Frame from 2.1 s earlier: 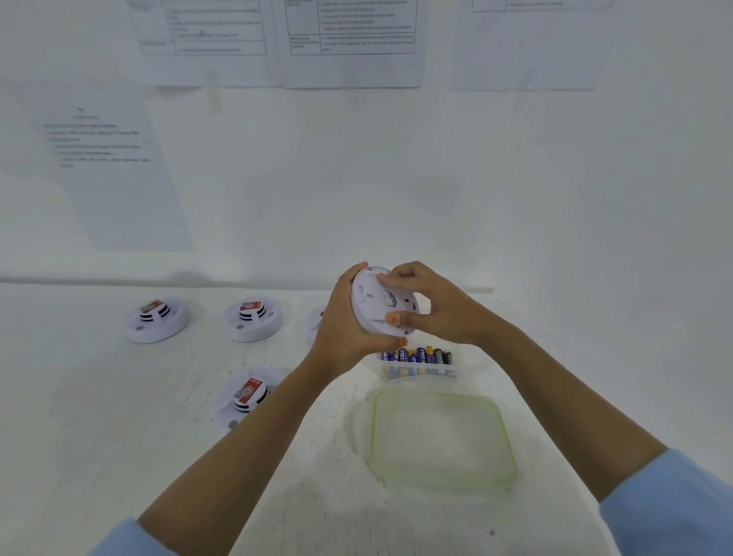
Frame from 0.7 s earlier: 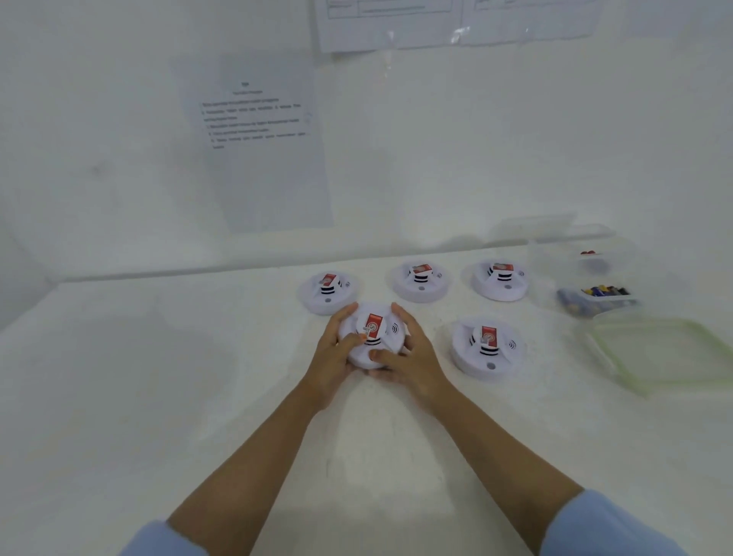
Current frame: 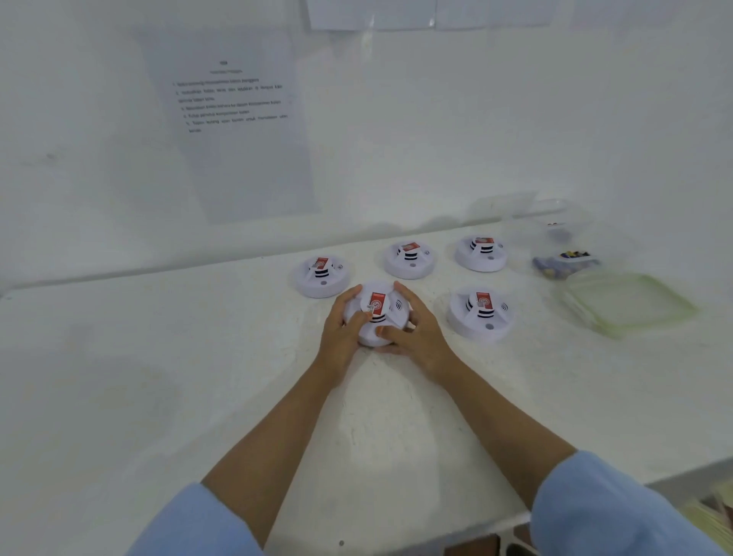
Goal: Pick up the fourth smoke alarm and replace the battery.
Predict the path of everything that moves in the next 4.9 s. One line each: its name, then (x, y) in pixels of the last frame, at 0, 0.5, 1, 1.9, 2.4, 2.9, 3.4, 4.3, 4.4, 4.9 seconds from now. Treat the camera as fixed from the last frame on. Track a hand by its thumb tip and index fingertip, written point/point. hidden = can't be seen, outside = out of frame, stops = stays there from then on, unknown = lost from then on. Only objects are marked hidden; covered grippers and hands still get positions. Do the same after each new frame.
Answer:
white round smoke alarm: (377, 313) (376, 314) (374, 316) (374, 318) (374, 318) (374, 318) (375, 319) (376, 318) (375, 318) (372, 330)
left hand: (373, 308)/(366, 287) (367, 309)/(362, 287) (359, 308)/(365, 290) (357, 312)/(362, 288) (354, 320)/(358, 294) (353, 317)/(357, 294) (351, 315)/(356, 294) (358, 313)/(360, 292) (357, 312)/(355, 290) (347, 322)/(351, 302)
right hand: (379, 329)/(393, 285) (378, 330)/(390, 285) (390, 316)/(385, 290) (389, 316)/(384, 291) (389, 316)/(384, 292) (389, 317)/(384, 292) (389, 316)/(384, 292) (394, 316)/(384, 291) (392, 317)/(382, 290) (387, 326)/(381, 304)

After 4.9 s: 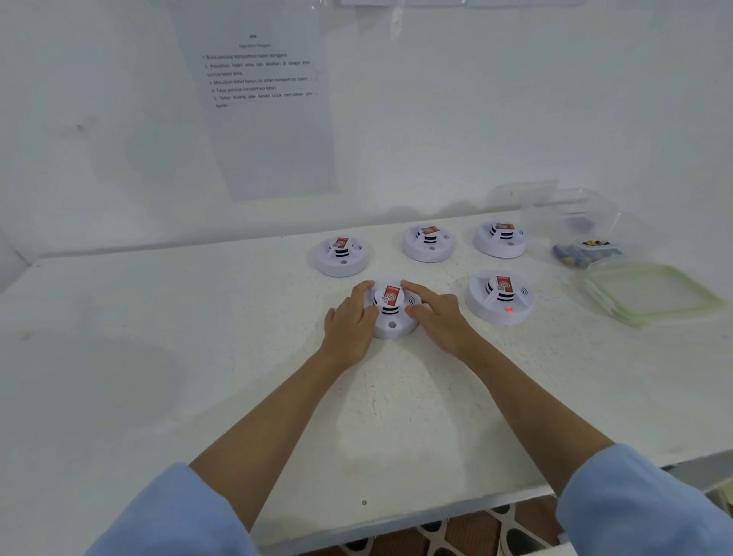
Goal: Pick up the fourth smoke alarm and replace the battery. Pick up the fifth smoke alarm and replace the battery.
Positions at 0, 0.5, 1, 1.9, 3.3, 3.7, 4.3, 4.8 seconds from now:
white round smoke alarm: (341, 254) (341, 254) (342, 254) (395, 214) (585, 208) (604, 183) (602, 195) (603, 195)
left hand: (368, 300)/(371, 280) (348, 275)/(345, 260) (357, 260)/(324, 237) (409, 243)/(378, 195) (600, 237)/(563, 184) (636, 212)/(588, 175) (631, 225)/(584, 173) (618, 225)/(584, 176)
right hand: (406, 305)/(400, 284) (401, 278)/(393, 257) (349, 244)/(348, 232) (403, 206)/(398, 191) (600, 199)/(586, 178) (625, 184)/(603, 192) (611, 208)/(606, 184) (616, 210)/(614, 181)

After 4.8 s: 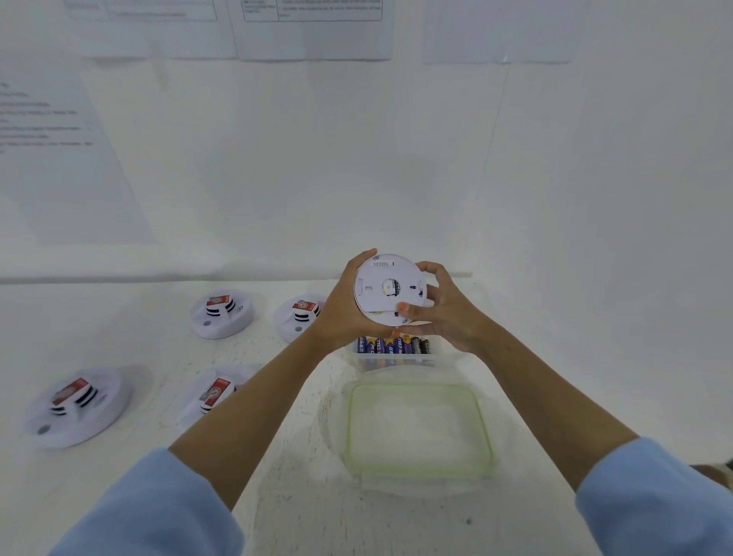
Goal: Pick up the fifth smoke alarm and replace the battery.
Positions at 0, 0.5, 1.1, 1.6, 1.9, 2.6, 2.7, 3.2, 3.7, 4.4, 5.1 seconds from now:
white round smoke alarm: (391, 289) (385, 287) (377, 290) (377, 296) (374, 308) (341, 344) (346, 346) (368, 314) (359, 298) (368, 293) (373, 297)
white mounting plate: (391, 288) (386, 286) (379, 287) (383, 293) (393, 313) (412, 423) stops
black AA battery: hidden hidden hidden hidden hidden (354, 344) (360, 346) (379, 314) (371, 300) (406, 286) (440, 346)
blue and yellow AA battery: hidden hidden hidden hidden hidden (367, 346) (371, 348) (389, 313) (388, 305) (386, 294) (391, 298)
left hand: (398, 330)/(378, 261) (392, 331)/(375, 257) (381, 334)/(369, 261) (382, 340)/(372, 267) (386, 356)/(364, 281) (349, 404)/(334, 308) (356, 406)/(342, 309) (369, 369)/(360, 285) (365, 351)/(355, 272) (371, 340)/(363, 266) (376, 340)/(366, 269)
right hand: (395, 310)/(407, 272) (391, 312)/(386, 261) (385, 317)/(369, 265) (387, 322)/(370, 268) (404, 344)/(383, 291) (404, 396)/(400, 359) (389, 354)/(384, 326) (381, 328)/(371, 300) (380, 313)/(377, 302) (401, 313)/(397, 281) (417, 281)/(410, 283)

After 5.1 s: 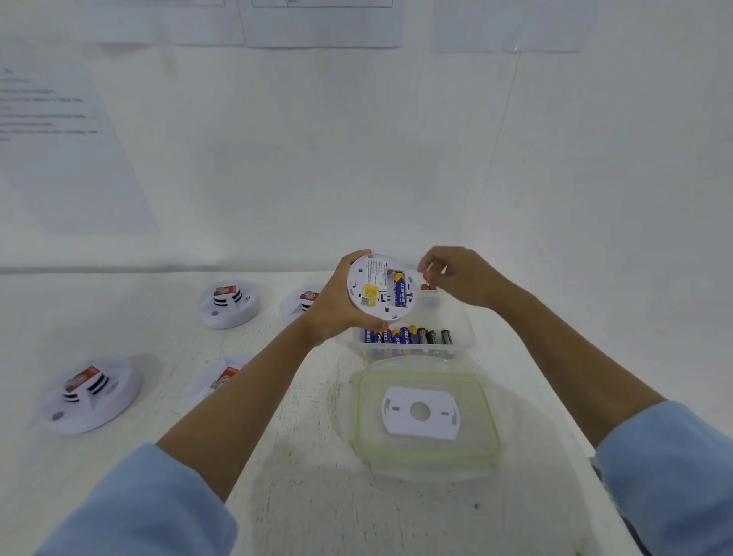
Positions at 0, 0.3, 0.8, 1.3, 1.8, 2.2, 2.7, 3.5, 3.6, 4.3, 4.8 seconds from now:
white round smoke alarm: (381, 288) (384, 283) (387, 283) (387, 277) (375, 268) (377, 256) (371, 258) (383, 275) (386, 276) (381, 269) (377, 264)
blue and yellow AA battery: (400, 289) (402, 286) (407, 286) (412, 265) (440, 336) stops
red AA battery: hidden hidden hidden hidden hidden (425, 288) (411, 251) (397, 279) (399, 279) (390, 268) (386, 263)
red AA battery: hidden hidden hidden hidden hidden hidden (431, 285) (431, 285) (431, 285) (431, 285) (423, 259)
left hand: (384, 330)/(374, 260) (389, 330)/(376, 256) (394, 329)/(380, 256) (396, 324)/(377, 252) (381, 310)/(363, 244) (386, 295)/(368, 234) (380, 297)/(363, 237) (391, 326)/(380, 251) (394, 328)/(384, 252) (385, 311)/(374, 243) (386, 304)/(369, 241)
right hand: (425, 272)/(418, 274) (390, 281)/(398, 270) (392, 281)/(407, 271) (404, 265)/(416, 251) (437, 314)/(438, 303) (431, 289)/(414, 284) (407, 265)/(406, 239) (398, 294)/(389, 264) (399, 296)/(394, 270) (421, 247)/(413, 240) (433, 275)/(429, 276)

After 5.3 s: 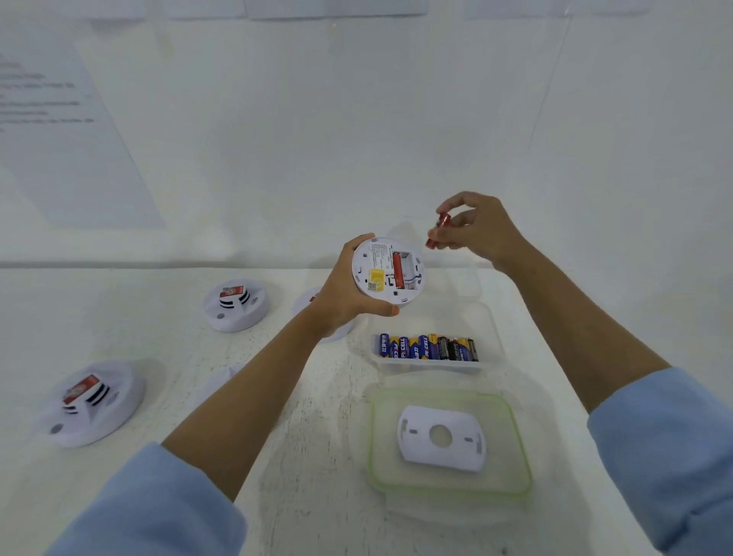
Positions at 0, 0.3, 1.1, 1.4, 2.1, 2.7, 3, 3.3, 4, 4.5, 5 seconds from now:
white round smoke alarm: (388, 271) (383, 272) (376, 286) (365, 321) (365, 386) (367, 362) (372, 359) (375, 362) (372, 373) (333, 359) (202, 312)
white mounting plate: (441, 437) (441, 437) (441, 437) (441, 437) (438, 438) (380, 370) (378, 359) (380, 361) (376, 373) hidden hidden
red AA battery: (399, 271) (395, 272) (389, 284) (378, 319) (380, 387) hidden hidden hidden hidden hidden hidden
red AA battery: (438, 230) (410, 262) (399, 287) (387, 328) (393, 400) hidden hidden hidden hidden hidden hidden
left hand: (397, 316)/(381, 244) (393, 324)/(378, 246) (383, 342)/(365, 256) (373, 381)/(359, 286) (375, 459)/(354, 341) (378, 437)/(363, 319) (381, 431)/(367, 313) (384, 434)/(370, 315) (394, 468)/(373, 332) (361, 410)/(329, 283) (183, 347)/(182, 278)
right hand: (431, 237)/(437, 216) (402, 262)/(403, 240) (402, 275)/(391, 265) (426, 361)/(421, 331) (438, 472)/(429, 404) (383, 411)/(367, 331) (381, 399)/(362, 321) (381, 400)/(360, 320) (374, 398)/(364, 339) (307, 391)/(332, 310) (222, 314)/(226, 277)

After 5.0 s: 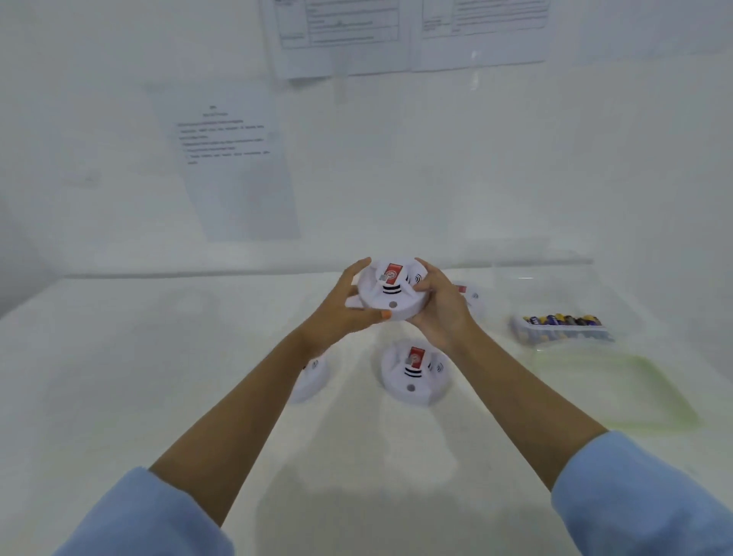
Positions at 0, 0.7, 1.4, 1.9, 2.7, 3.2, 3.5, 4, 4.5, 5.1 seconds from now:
white round smoke alarm: (393, 288) (297, 288) (300, 297) (300, 297) (299, 297) stops
left hand: (390, 312)/(376, 262) (286, 302)/(288, 269) (290, 310)/(294, 278) (291, 310)/(295, 279) (289, 304)/(295, 279) stops
right hand: (409, 290)/(402, 263) (293, 305)/(310, 269) (293, 311)/(312, 277) (294, 311)/(314, 278) (308, 310)/(307, 282) stops

